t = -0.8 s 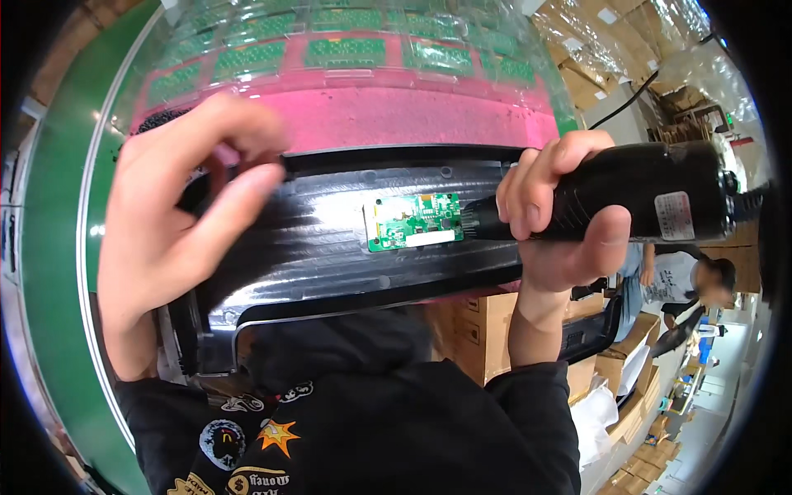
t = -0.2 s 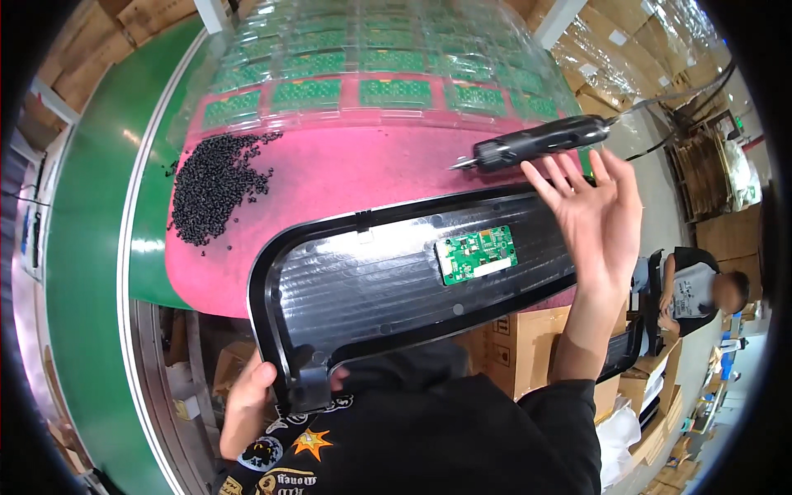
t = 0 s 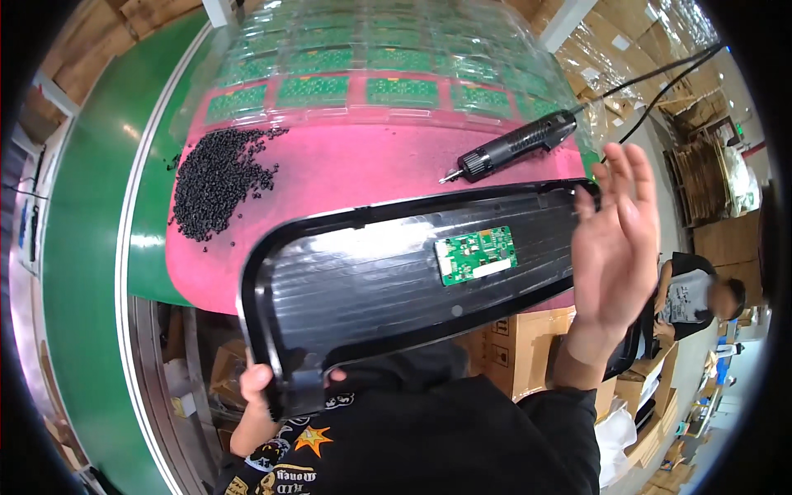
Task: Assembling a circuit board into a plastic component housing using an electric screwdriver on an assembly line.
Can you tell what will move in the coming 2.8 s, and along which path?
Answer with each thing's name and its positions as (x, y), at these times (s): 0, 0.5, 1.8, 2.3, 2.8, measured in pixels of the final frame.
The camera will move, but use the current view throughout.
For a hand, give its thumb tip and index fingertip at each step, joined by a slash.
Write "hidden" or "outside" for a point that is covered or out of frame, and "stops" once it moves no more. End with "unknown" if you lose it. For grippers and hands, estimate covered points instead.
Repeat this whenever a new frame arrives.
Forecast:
black plastic housing with circuit board: (408, 275) (66, 196) (65, 349) (65, 349) hidden
empty clear plastic tray: (377, 59) (377, 59) (330, 19) hidden (720, 335)
left hand: (250, 372)/(298, 318) (84, 372)/(84, 324) outside (366, 374)/(394, 369) (456, 307)/(466, 295)
right hand: (626, 205)/(622, 143) (508, 136)/(520, 88) (494, 1)/outside unknown

